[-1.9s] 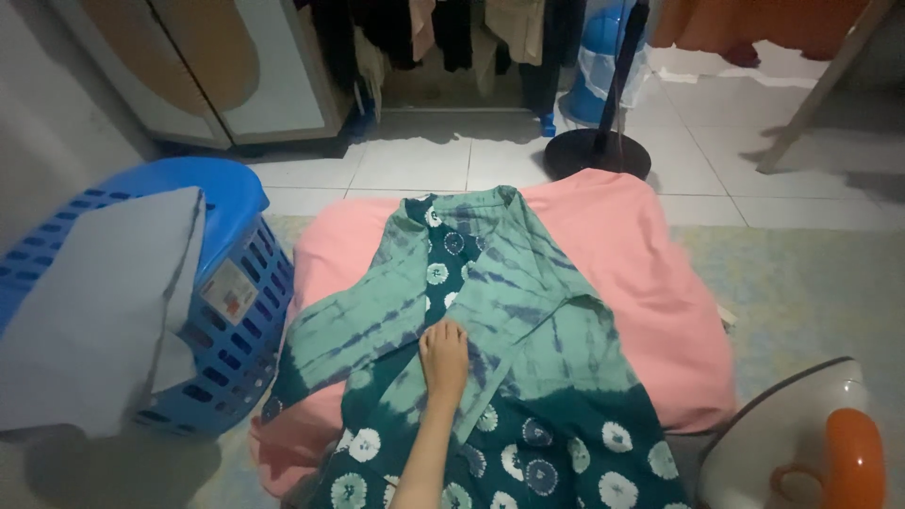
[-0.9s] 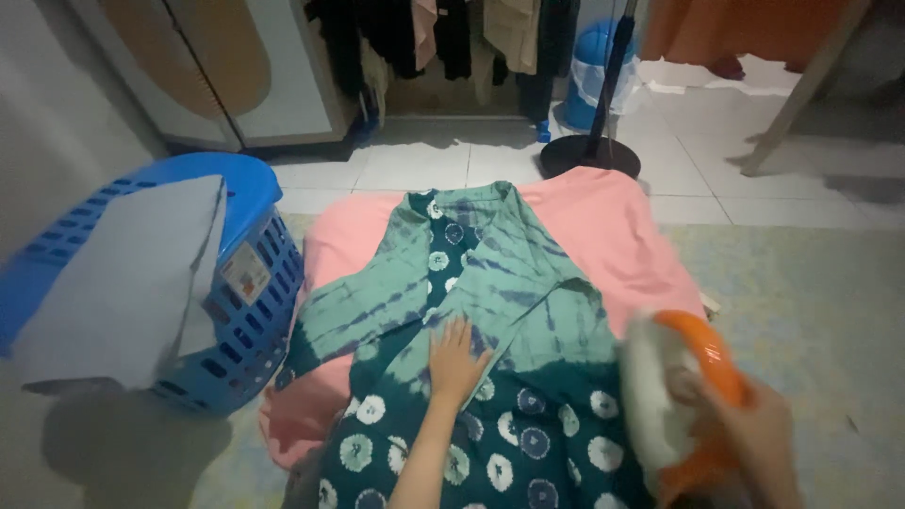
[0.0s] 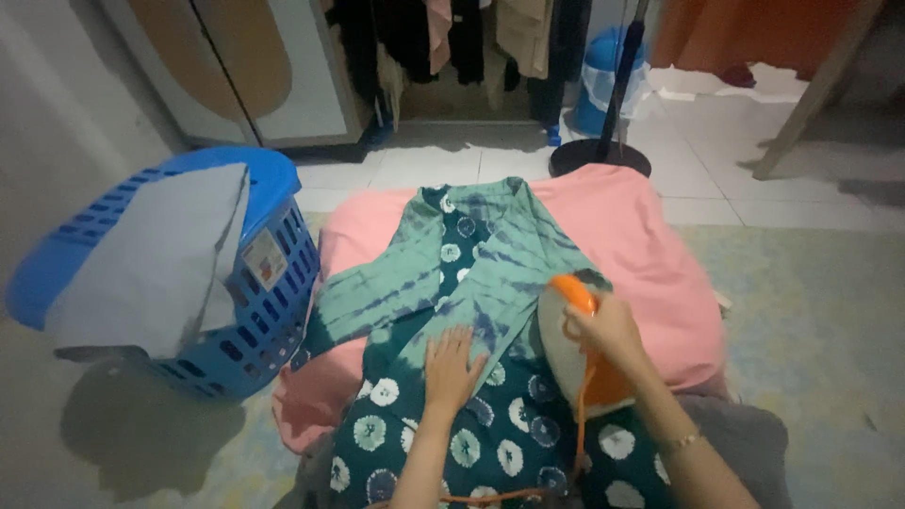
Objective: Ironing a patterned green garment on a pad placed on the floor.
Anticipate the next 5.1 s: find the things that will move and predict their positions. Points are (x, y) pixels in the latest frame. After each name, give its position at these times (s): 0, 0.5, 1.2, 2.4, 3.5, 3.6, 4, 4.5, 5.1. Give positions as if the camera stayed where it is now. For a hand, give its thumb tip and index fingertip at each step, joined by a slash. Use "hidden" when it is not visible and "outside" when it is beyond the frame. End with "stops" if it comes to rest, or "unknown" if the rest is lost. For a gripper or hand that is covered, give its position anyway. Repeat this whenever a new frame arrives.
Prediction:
orange and white iron: (581, 341) (529, 299) (533, 290) (535, 286) (535, 292) (534, 291) (534, 287) stops
right hand: (566, 308)/(573, 309) (519, 271)/(529, 277) (526, 266)/(534, 269) (527, 263)/(534, 263) (528, 267)/(535, 271) (528, 266)/(534, 271) (527, 263)/(539, 262) stops

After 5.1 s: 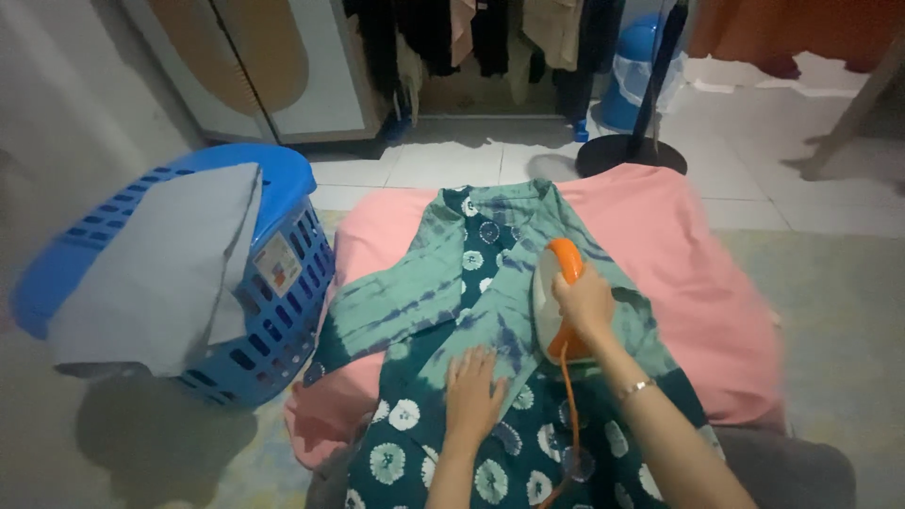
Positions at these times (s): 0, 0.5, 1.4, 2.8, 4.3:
left hand: (504, 379)/(492, 351) (503, 374)/(492, 344) (497, 352)/(480, 325) stops

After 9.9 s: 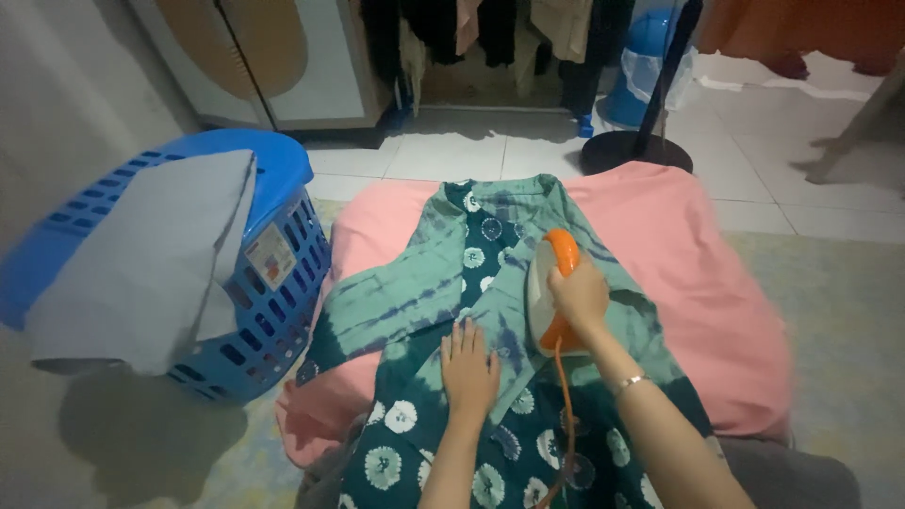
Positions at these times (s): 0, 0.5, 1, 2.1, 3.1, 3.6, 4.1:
orange and white iron: (559, 291) (562, 299) (562, 306) (563, 297) (562, 311) (564, 311) (563, 297)
right hand: (556, 267)/(573, 263) (555, 273)/(572, 276) (557, 280)/(573, 278) (558, 272)/(579, 271) (558, 285)/(570, 286) (560, 285)/(575, 285) (557, 275)/(575, 276)

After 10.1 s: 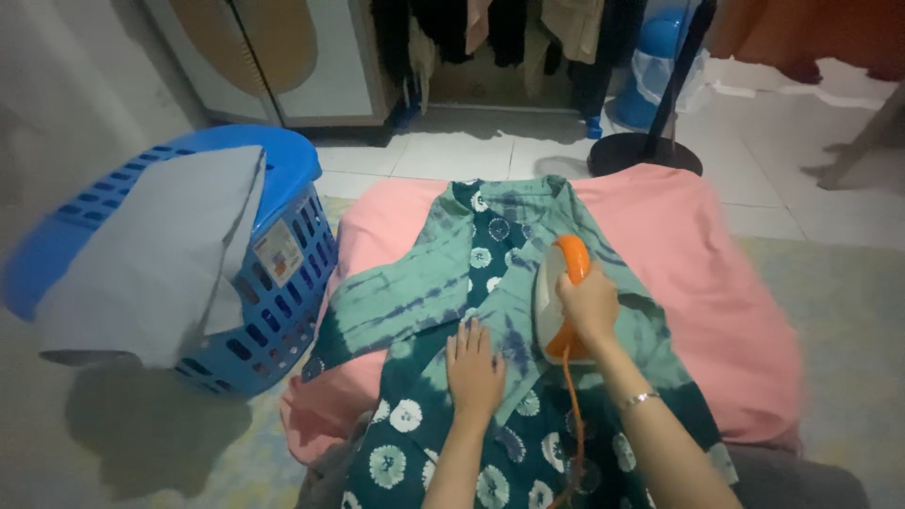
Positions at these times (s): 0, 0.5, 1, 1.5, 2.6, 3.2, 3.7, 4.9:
orange and white iron: (568, 300) (570, 303) (573, 319) (571, 293) (571, 312) (569, 310) (569, 302) (570, 302)
right hand: (565, 274)/(581, 276) (565, 278)/(583, 275) (567, 293)/(583, 288) (568, 270)/(585, 264) (566, 286)/(583, 285) (565, 285)/(580, 284) stops

